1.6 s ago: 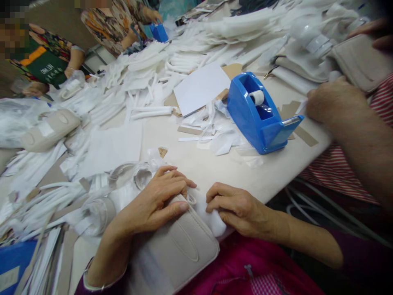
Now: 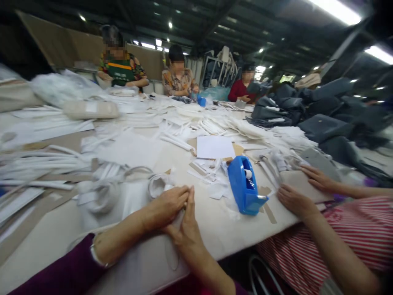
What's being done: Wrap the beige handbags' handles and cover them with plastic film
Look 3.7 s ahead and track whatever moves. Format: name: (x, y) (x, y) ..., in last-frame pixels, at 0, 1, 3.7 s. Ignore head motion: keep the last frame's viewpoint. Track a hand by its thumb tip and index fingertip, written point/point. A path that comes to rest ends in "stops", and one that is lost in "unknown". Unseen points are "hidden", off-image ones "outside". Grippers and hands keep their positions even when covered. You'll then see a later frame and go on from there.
beige handbag with wrapped handles: (157, 256) (136, 265) hidden
left hand: (182, 204)/(191, 201) (132, 260)/(110, 227) (101, 107)/(108, 104)
right hand: (162, 226)/(191, 190) (139, 229)/(124, 208) unknown

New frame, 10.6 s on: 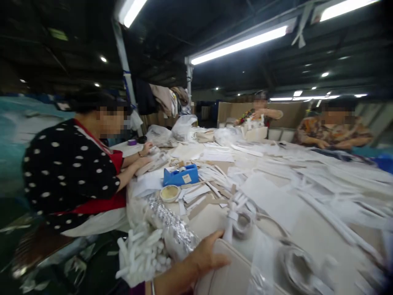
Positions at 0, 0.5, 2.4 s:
beige handbag with wrapped handles: (246, 275) (246, 266) outside
left hand: (230, 266)/(227, 236) (230, 260)/(226, 231) (234, 265)/(225, 259)

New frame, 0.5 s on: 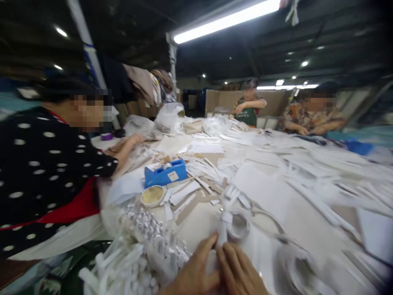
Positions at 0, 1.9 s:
beige handbag with wrapped handles: (246, 283) outside
left hand: (227, 279)/(220, 237) (233, 293)/(221, 279)
right hand: (228, 268)/(216, 250) outside

